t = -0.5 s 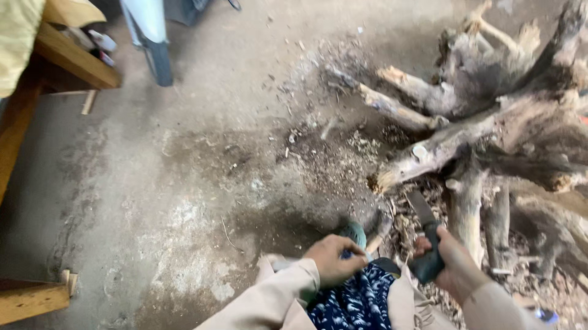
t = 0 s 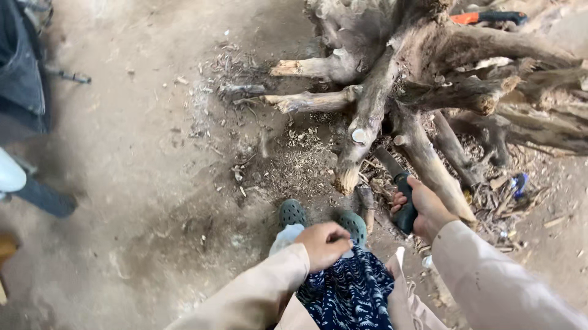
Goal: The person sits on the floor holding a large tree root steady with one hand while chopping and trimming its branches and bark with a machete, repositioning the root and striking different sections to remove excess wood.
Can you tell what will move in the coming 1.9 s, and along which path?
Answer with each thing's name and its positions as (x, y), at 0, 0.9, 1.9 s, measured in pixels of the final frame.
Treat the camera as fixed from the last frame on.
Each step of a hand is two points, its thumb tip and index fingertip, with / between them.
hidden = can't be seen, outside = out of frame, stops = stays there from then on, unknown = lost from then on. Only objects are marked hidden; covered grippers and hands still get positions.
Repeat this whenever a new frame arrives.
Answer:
machete with dark handle: (401, 182) (398, 169) (396, 199)
left hand: (349, 245)/(346, 239) (351, 204)/(346, 193) (332, 202)/(329, 190)
right hand: (410, 178)/(399, 189) (398, 164)/(392, 178) (405, 210)/(388, 204)

